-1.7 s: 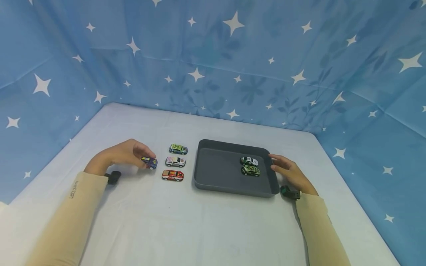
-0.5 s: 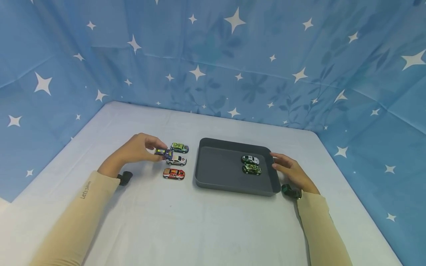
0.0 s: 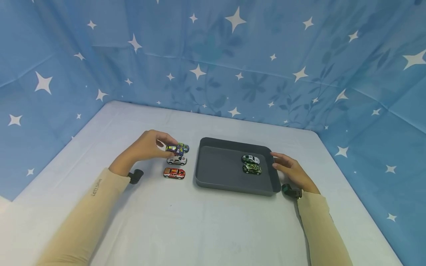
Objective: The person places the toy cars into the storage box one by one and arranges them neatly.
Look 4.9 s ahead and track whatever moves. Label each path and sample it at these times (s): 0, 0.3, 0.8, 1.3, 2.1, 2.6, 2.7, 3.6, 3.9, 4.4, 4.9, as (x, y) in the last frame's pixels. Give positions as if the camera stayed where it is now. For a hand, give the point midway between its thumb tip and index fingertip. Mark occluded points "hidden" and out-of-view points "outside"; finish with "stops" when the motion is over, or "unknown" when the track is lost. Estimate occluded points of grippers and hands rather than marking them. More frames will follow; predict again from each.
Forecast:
dark blue toy car: (175, 149) (180, 151) (189, 153) (202, 156) (221, 163) (230, 168) (233, 169) (244, 172) (248, 174) (253, 177) (253, 180)
left hand: (178, 151) (184, 152) (194, 155) (207, 156) (225, 164) (235, 168) (238, 169) (250, 172) (253, 173) (257, 176) (257, 178)

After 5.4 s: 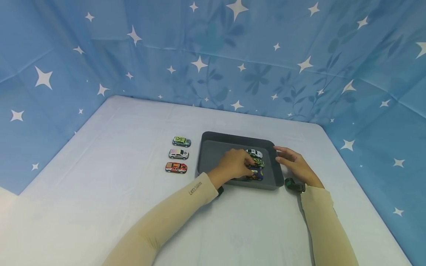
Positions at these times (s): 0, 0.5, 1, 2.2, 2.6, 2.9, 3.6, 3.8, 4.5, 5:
lime green and blue toy car: (182, 141) (182, 141) (182, 141) (182, 141) (182, 141) (182, 141) (181, 141) (181, 141) (181, 135) (187, 131)
left hand: (257, 170) (253, 164) (239, 150) (190, 127) (183, 130) (182, 135) (180, 140) (180, 141) (180, 135) (187, 130)

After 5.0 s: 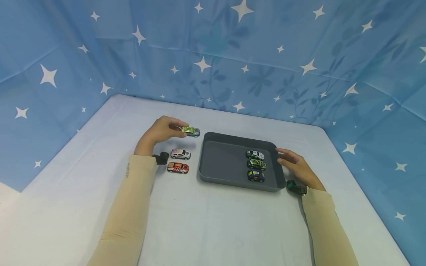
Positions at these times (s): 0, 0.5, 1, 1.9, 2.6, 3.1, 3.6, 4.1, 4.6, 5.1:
lime green and blue toy car: (190, 131) (199, 134) (211, 137) (226, 138) (232, 142) (228, 148) stops
left hand: (189, 130) (199, 134) (210, 137) (226, 138) (232, 142) (228, 148) (227, 149) (230, 146) (227, 144) (218, 142)

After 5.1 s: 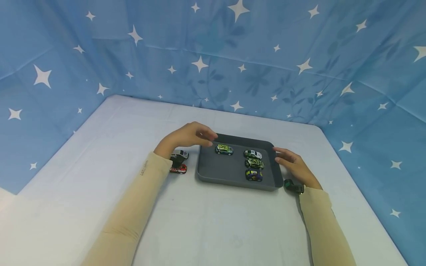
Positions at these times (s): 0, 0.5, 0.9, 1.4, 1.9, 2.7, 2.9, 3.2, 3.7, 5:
white and pink toy car: (180, 154) (180, 154) (180, 154) (180, 154) (180, 154) (179, 154) (180, 153) (180, 153) (180, 144) (197, 140)
left hand: (216, 142) (207, 141) (199, 142) (190, 142) (184, 146) (181, 154) (180, 155) (181, 154) (181, 146) (198, 141)

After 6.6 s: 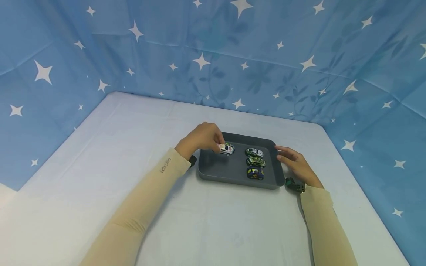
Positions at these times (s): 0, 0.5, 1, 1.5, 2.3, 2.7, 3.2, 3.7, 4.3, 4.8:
white and pink toy car: (224, 149) (225, 155) stops
left hand: (224, 149) (226, 154) (228, 158) (228, 155) (219, 151) (208, 153) (197, 159) (189, 165) (181, 168) (177, 169)

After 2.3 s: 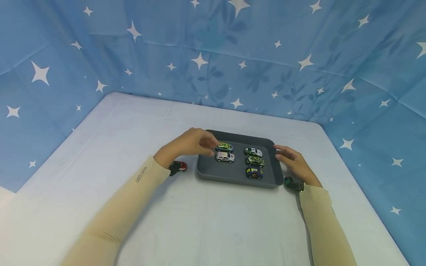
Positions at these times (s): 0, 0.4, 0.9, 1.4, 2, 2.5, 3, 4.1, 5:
red and orange toy car: (180, 166) (180, 166) (180, 166) (180, 166) (175, 166) (175, 165) (175, 163) (185, 149) (200, 152)
left hand: (218, 151) (206, 153) (195, 159) (187, 164) (179, 168) (176, 169) (177, 167) (188, 154) (205, 156)

